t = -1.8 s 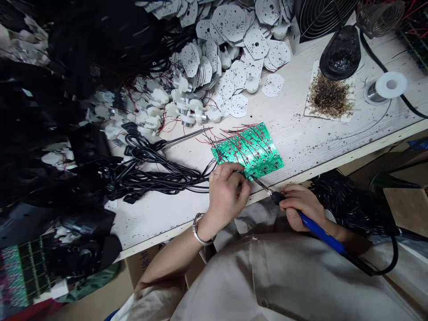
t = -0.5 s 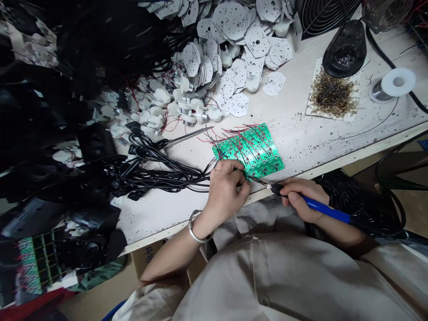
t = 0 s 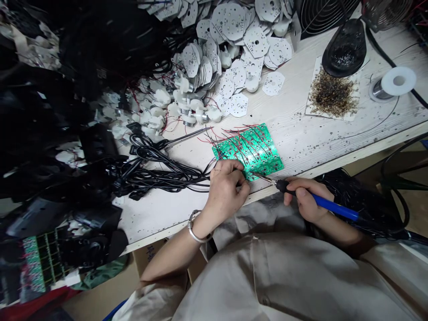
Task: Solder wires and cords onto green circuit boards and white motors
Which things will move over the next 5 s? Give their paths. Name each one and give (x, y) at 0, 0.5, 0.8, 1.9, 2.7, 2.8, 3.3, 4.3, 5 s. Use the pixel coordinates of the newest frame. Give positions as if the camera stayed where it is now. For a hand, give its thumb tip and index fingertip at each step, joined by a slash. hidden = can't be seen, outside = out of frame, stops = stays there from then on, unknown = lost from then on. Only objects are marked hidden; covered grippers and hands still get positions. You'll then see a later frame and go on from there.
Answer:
blue soldering iron: (311, 197) (310, 199) (292, 181) (286, 182) (284, 182) (284, 183) (285, 180) (264, 178) (290, 211)
black power cord: hidden hidden hidden hidden outside (12, 7) (162, 137) (163, 137) (174, 139)
left hand: (244, 180)/(245, 185) (244, 180)/(244, 186) (245, 180)/(244, 187) (151, 102)/(158, 104) outside/(99, 27) (5, 17)/(46, 34) (228, 174)/(232, 167) (236, 176)/(239, 176) (237, 165)/(237, 169)
right hand: (297, 191)/(288, 189) (296, 192)/(289, 188) (279, 180)/(277, 169) (276, 177)/(271, 169) (275, 176)/(271, 169) (274, 176)/(270, 169) (275, 175)/(272, 167) (249, 172)/(244, 171) (275, 202)/(269, 200)

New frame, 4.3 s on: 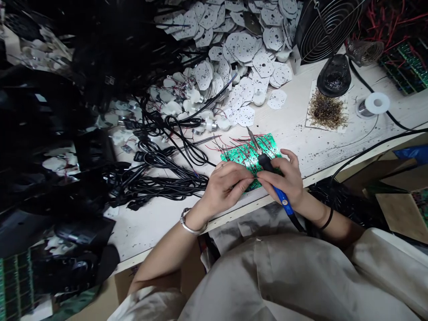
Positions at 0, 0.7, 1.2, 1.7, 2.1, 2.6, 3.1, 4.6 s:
blue soldering iron: (275, 182) (301, 211) (292, 208) (292, 209) (298, 209) (299, 209) (301, 209) (298, 213)
black power cord: (184, 143) (190, 145) (189, 148) stops
left hand: (250, 180)/(253, 180) (246, 171)/(246, 174) (246, 170)/(246, 174) (246, 170)/(247, 175) (246, 170)/(246, 175) (246, 170)/(246, 175) (246, 170)/(246, 175) (249, 174)/(250, 176)
right hand: (260, 177)/(257, 175) (287, 204)/(280, 203) (277, 202)/(271, 198) (278, 200)/(272, 198) (281, 200)/(276, 197) (285, 200)/(278, 197) (286, 199)/(280, 196) (281, 204)/(275, 200)

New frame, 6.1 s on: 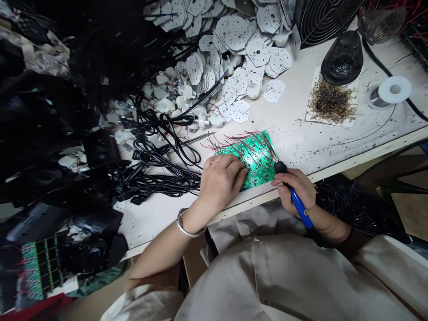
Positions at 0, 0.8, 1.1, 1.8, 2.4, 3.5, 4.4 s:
blue soldering iron: (289, 185) (292, 188) (292, 189) (292, 190) (295, 185) hidden (296, 193)
black power cord: (179, 152) (164, 149) (164, 149) (164, 149) (164, 149) hidden hidden
left hand: (245, 168)/(244, 167) (236, 149)/(238, 145) (240, 151)/(236, 150) (242, 150)/(234, 155) (245, 142)/(247, 140) unknown
right hand: (279, 187)/(274, 177) (279, 187)/(277, 177) (280, 186)/(277, 176) (280, 187)/(277, 176) (284, 182)/(283, 172) unknown

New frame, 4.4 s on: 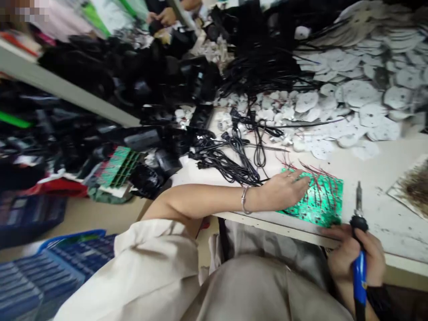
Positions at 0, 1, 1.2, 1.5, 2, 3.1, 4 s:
blue soldering iron: (360, 254) (360, 246) (360, 234) (333, 197) (345, 200) (374, 233) (339, 243)
black power cord: (259, 138) (266, 131) (270, 140) (269, 141) (272, 143) (266, 147) (266, 144)
left hand: (305, 193)/(307, 187) (294, 170)/(295, 170) (308, 180)/(315, 181) (308, 177)/(313, 179) (315, 184)/(317, 187) (308, 181)/(305, 182) (306, 180)/(303, 181)
right hand: (348, 244)/(352, 236) (342, 232)/(352, 224) (342, 217)/(348, 212) (315, 185)/(321, 179) (330, 189)/(324, 183) (353, 220)/(357, 210) (325, 222)/(322, 217)

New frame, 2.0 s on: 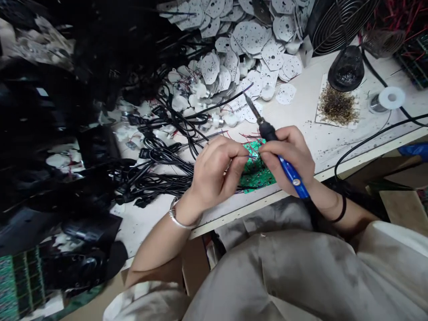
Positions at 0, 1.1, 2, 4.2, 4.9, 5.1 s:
blue soldering iron: (280, 156) (312, 169) (298, 190) (302, 185) (306, 185) (307, 185)
left hand: (248, 159)/(251, 161) (252, 153)/(251, 154) (252, 151)/(251, 154) (251, 152)/(252, 155) (252, 154)/(255, 152) (252, 156)/(254, 155)
right hand: (264, 154)/(258, 150) (296, 168)/(294, 157) (282, 180)/(278, 177) (288, 173)/(285, 172) unknown

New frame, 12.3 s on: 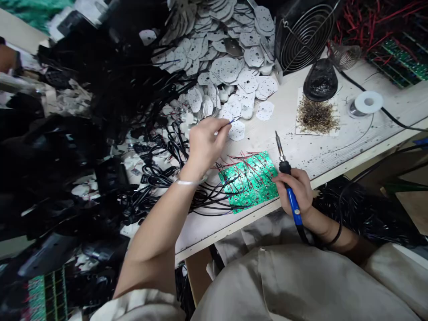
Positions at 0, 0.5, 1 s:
blue soldering iron: (290, 188) (275, 193) (272, 201)
black power cord: (179, 143) (183, 151) (181, 155)
left hand: (229, 127)/(233, 128) (245, 193)/(254, 186) (243, 195)/(250, 196)
right hand: (279, 181)/(277, 175) (260, 189)/(256, 185) (259, 192)/(252, 192)

